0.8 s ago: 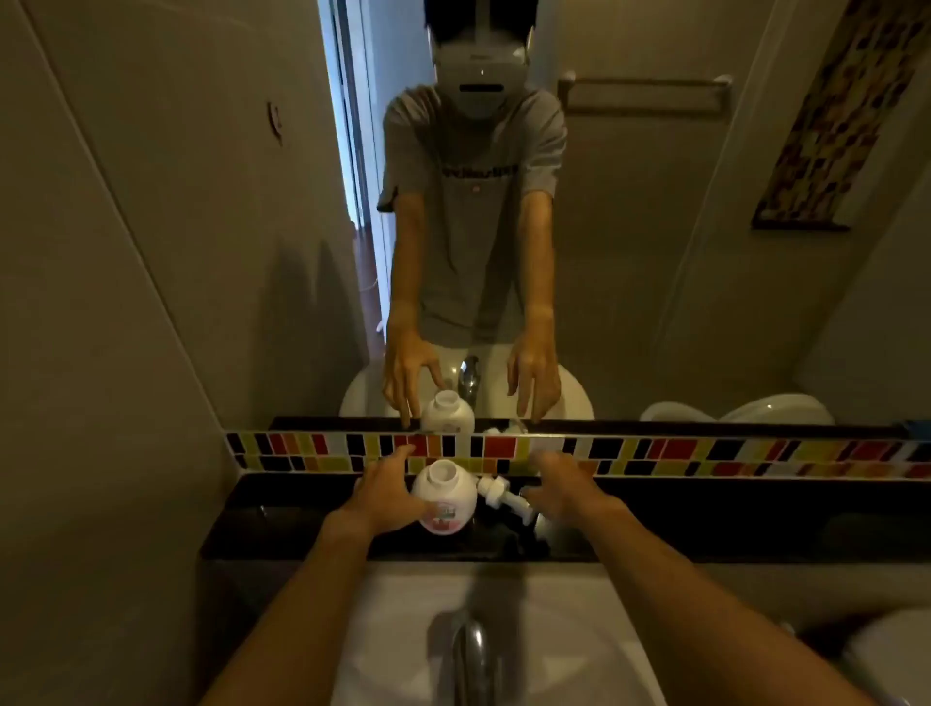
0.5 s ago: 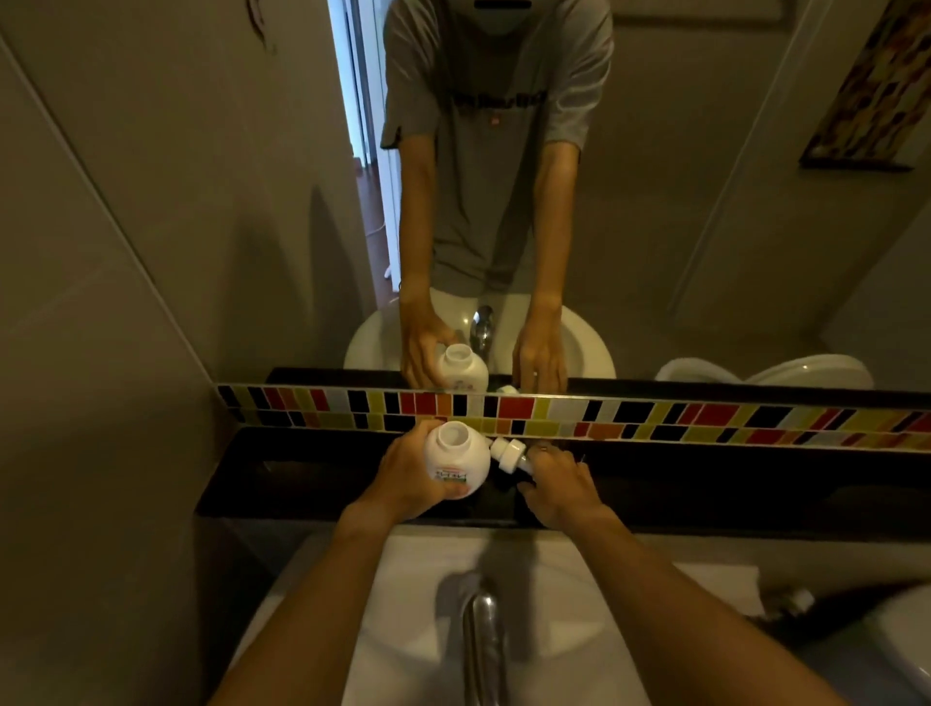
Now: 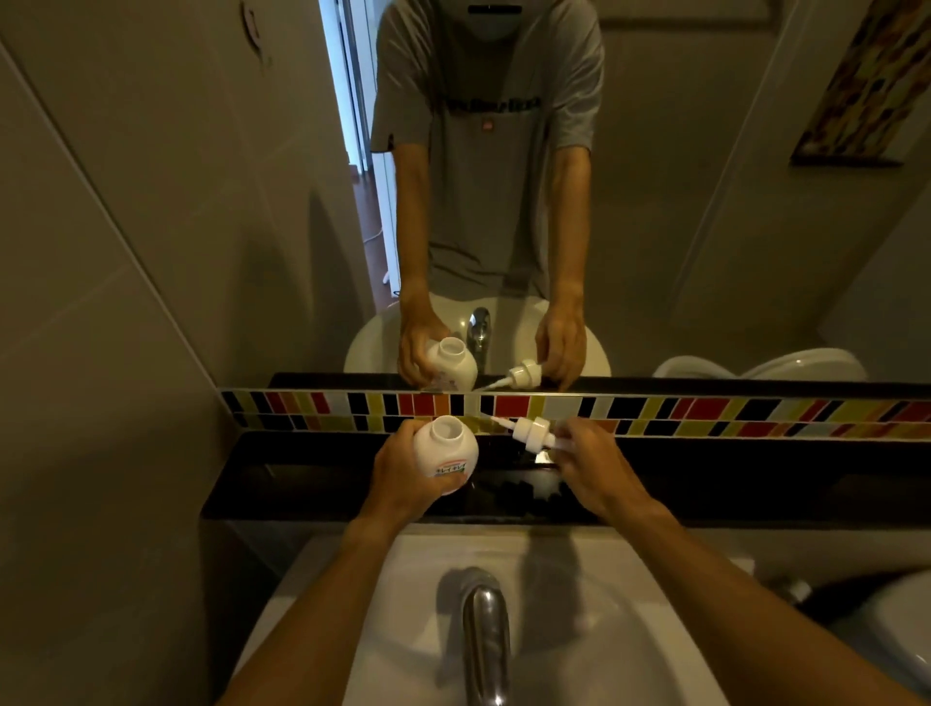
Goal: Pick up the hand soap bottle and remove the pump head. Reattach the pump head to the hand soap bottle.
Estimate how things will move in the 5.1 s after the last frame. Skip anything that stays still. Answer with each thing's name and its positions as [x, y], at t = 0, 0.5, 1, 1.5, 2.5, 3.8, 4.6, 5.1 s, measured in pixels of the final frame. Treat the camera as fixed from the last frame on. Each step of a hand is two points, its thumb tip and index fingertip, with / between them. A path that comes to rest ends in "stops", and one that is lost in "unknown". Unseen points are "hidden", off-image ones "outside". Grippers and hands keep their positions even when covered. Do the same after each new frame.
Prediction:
white hand soap bottle: [445, 454] [470, 435] [482, 445] [487, 442] [488, 435] [487, 409] [488, 439] [501, 450]
white pump head: [540, 435] [551, 415] [534, 409] [531, 364] [541, 336] [550, 312] [539, 310] [555, 328]
left hand: [466, 479]/[436, 429] [481, 473]/[463, 406] [508, 484]/[478, 407] [528, 470]/[484, 401] [542, 456]/[485, 378] [548, 434]/[480, 352] [538, 444]/[493, 375] [548, 454]/[506, 386]
right hand: [551, 454]/[546, 434] [573, 426]/[560, 403] [523, 411]/[543, 342] [505, 412]/[532, 351] [495, 364]/[512, 327] [505, 354]/[515, 341] [500, 352]/[503, 336] [487, 345]/[507, 347]

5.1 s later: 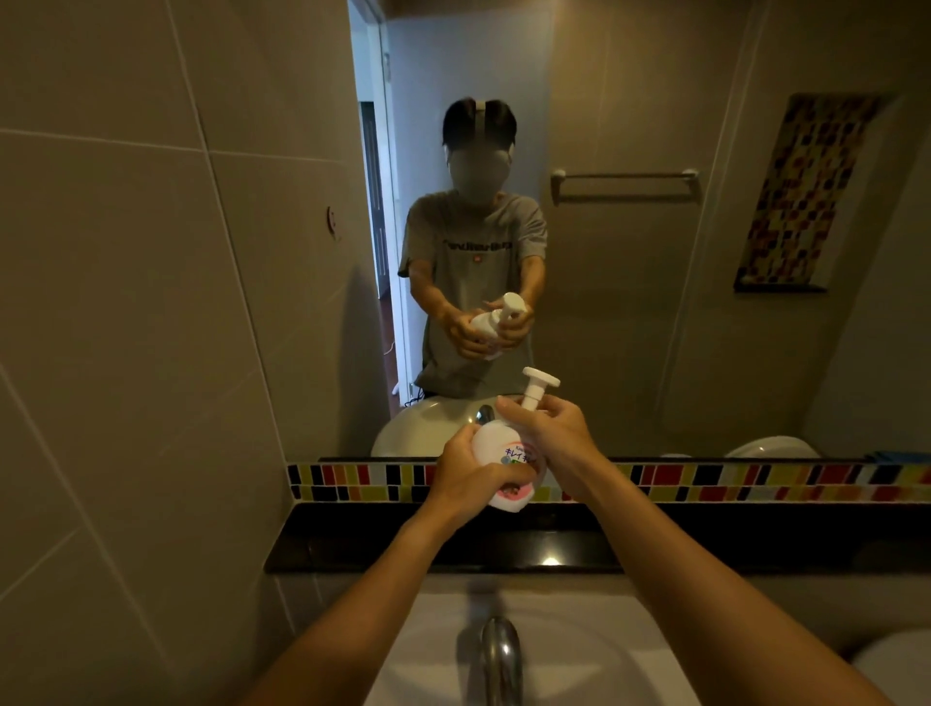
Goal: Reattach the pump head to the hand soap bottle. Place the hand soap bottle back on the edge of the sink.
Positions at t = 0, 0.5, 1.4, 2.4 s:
white hand soap bottle: [506, 464] [494, 470] [515, 492] [531, 501]
white pump head: [534, 393] [510, 398] [527, 416] [539, 418]
left hand: [534, 466]/[508, 430] [525, 467]/[491, 437] [536, 489]/[509, 462] [536, 474]/[528, 463]
right hand: [495, 403]/[507, 409] [490, 422]/[499, 414] [533, 400]/[511, 406] [549, 383]/[515, 400]

